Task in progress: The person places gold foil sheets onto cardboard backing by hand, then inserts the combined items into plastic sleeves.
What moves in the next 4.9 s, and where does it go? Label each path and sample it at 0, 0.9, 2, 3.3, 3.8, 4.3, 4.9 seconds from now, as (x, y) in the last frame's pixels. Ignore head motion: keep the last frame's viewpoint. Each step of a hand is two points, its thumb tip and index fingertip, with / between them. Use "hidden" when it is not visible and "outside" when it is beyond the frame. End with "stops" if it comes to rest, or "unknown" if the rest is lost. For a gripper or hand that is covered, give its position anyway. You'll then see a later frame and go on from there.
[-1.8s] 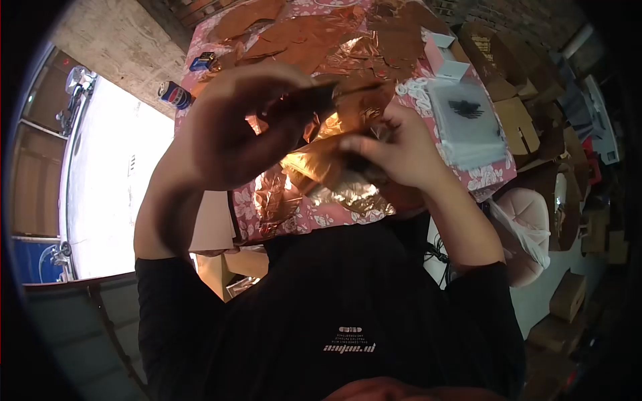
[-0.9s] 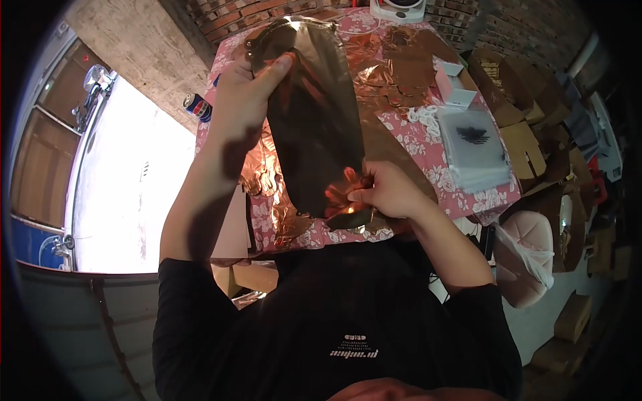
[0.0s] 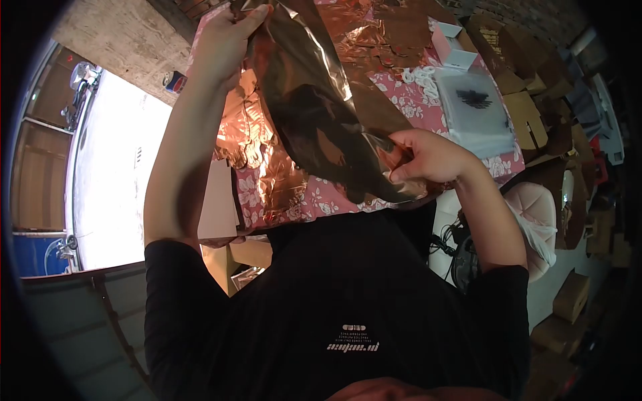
gold foil sheet: (321, 105) (345, 134) (357, 136) (344, 100) stops
gold foil sheet: (243, 122) (243, 122) (243, 122) (243, 122) (221, 103) (209, 122) (206, 115)
left hand: (258, 8)/(263, 11) (319, 62)/(318, 68) (323, 73)/(313, 72) (303, 70)/(292, 64) (227, 143)/(227, 121) (225, 135)/(226, 135) (213, 123)/(212, 110)
right hand: (393, 180)/(388, 167) (397, 159)/(395, 154) (419, 166)/(421, 159) (433, 152)/(442, 144) (349, 172)/(355, 163) (241, 118)/(234, 110) (227, 106)/(230, 103)

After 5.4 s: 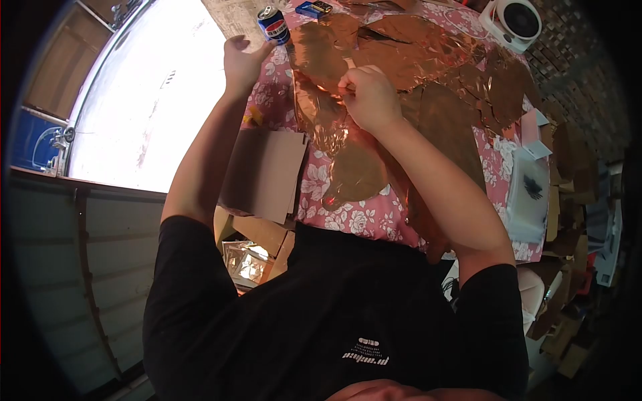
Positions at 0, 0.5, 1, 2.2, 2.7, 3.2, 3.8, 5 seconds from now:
gold foil sheet: hidden outside outside (332, 10) (340, 10) (363, 9) (433, 184) (455, 182)
gold foil sheet: (321, 80) (320, 70) (325, 61) (375, 101) stops
blue Pepsi can: (274, 26) (276, 15) (286, 5) hidden (290, 9) stops
left hand: (273, 46)/(244, 39) (290, 15)/(271, 7) (299, 6)/outside outside unknown
right hand: (346, 90)/(347, 86) (349, 98)/(350, 93) (353, 96)/(352, 88) (315, 116)/(323, 103) unknown

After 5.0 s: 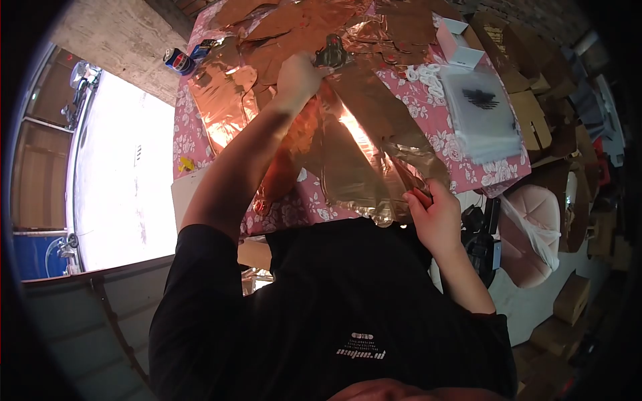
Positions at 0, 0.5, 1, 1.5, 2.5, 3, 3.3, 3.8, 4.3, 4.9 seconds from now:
gold foil sheet: (363, 135) (364, 140) (371, 145) (384, 148) (382, 148) (368, 148) (369, 148) (363, 144) stops
left hand: (329, 70)/(314, 69) (331, 73)/(315, 67) (328, 75)/(304, 49) (368, 177)/(368, 111) (366, 179)/(366, 114) (343, 150)/(365, 115) (342, 149)/(365, 115) (340, 151)/(359, 119) (341, 155)/(357, 120) (339, 155)/(358, 108)
right hand: (411, 194)/(422, 190) (409, 194)/(424, 188) (431, 183)/(452, 166) (426, 163)/(443, 149) (415, 150)/(411, 133) (396, 155)/(394, 133) (387, 139)/(388, 119) (381, 149)/(376, 122) (378, 161)/(371, 139) (371, 166)/(373, 144)

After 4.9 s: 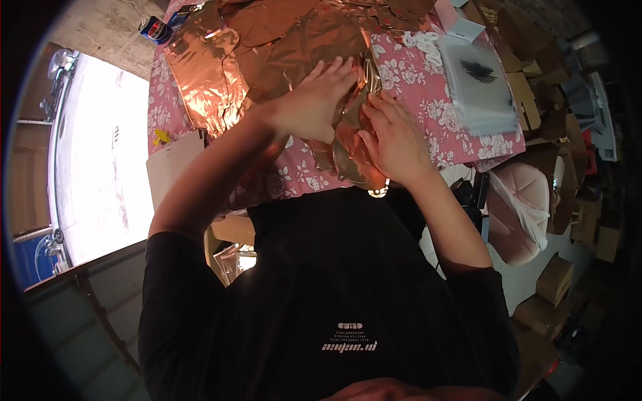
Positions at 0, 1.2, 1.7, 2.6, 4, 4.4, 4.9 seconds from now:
gold foil sheet: (351, 110) (344, 115) (339, 103) (342, 108) stops
large two-legged gold foil sheet: (281, 72) (281, 72) (283, 91) (315, 116) (336, 121) (337, 113) (337, 111)
left hand: (329, 119)/(352, 70) (359, 82)/(374, 54) (250, 119)/(236, 104) (331, 97)/(315, 78) (355, 119)/(340, 70) (320, 73)/(315, 50) (315, 67)/(307, 40)
right hand: (365, 132)/(369, 108) (364, 135)/(368, 109) (364, 135)/(367, 109) (364, 135)/(367, 108) (379, 133)/(371, 110) stops

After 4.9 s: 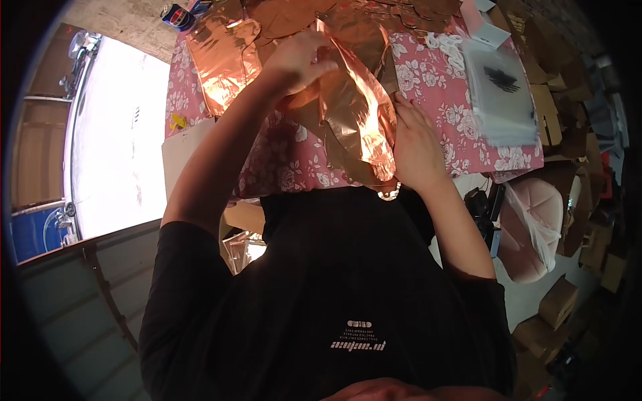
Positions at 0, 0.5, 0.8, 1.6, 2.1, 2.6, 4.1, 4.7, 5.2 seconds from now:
gold foil sheet: (361, 105) (362, 107) (361, 107) (363, 108) (364, 105) (369, 104) (334, 82) (353, 107) (368, 126)
large two-legged gold foil sheet: (353, 108) (356, 109) (355, 110) (361, 111) (364, 107) (369, 106) (335, 82) (354, 107) (369, 126)
cardboard backing card: (181, 150) (181, 150) (181, 150) (181, 150) (181, 150) (181, 150) (168, 181) (290, 60) (344, 73)
left hand: (334, 62)/(328, 35) (334, 69)/(322, 34) (323, 63)/(322, 38) (363, 128)/(361, 99) (368, 129)/(368, 109) (371, 135)/(368, 109) (365, 157)/(366, 133) (368, 155)/(366, 134) (370, 154)/(369, 131)
right hand: (396, 134)/(394, 107) (395, 138)/(393, 109) (393, 139)/(392, 103) (397, 134)/(391, 108) (397, 132)/(388, 105) (394, 131)/(400, 115) (210, 205)/(216, 203) (385, 90)/(365, 76) (388, 100)/(375, 85)

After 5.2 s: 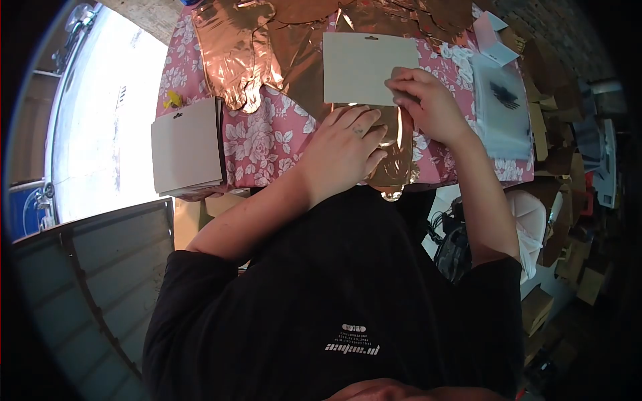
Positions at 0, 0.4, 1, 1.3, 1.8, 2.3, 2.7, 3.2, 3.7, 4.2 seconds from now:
gold foil sheet: (386, 125) (381, 129) (381, 129) (381, 129) (373, 130) (384, 108) (385, 71) stops
large two-legged gold foil sheet: (386, 125) (381, 129) (381, 129) (381, 129) (373, 130) (384, 108) (385, 71) stops
cardboard backing card: (369, 69) (367, 69) (370, 68) (371, 68) (371, 70) (370, 67) (367, 43) (343, 41) stops
left hand: (382, 153)/(383, 130) (361, 125)/(367, 104) (366, 85)/(376, 71) (366, 85)/(375, 71) (364, 86)/(376, 71) (356, 81)/(378, 65) (360, 49)/(357, 51) (346, 102)/(336, 84) (346, 91)/(335, 71) (337, 99)/(333, 75)
right hand: (402, 102)/(391, 86) (400, 97)/(390, 85) (401, 100)/(392, 87) (403, 145)/(406, 102) (409, 169)/(400, 155) (428, 110)/(416, 105) (436, 53)/(424, 58) (409, 36)/(406, 48) (408, 102)/(424, 98) (408, 96)/(421, 93)

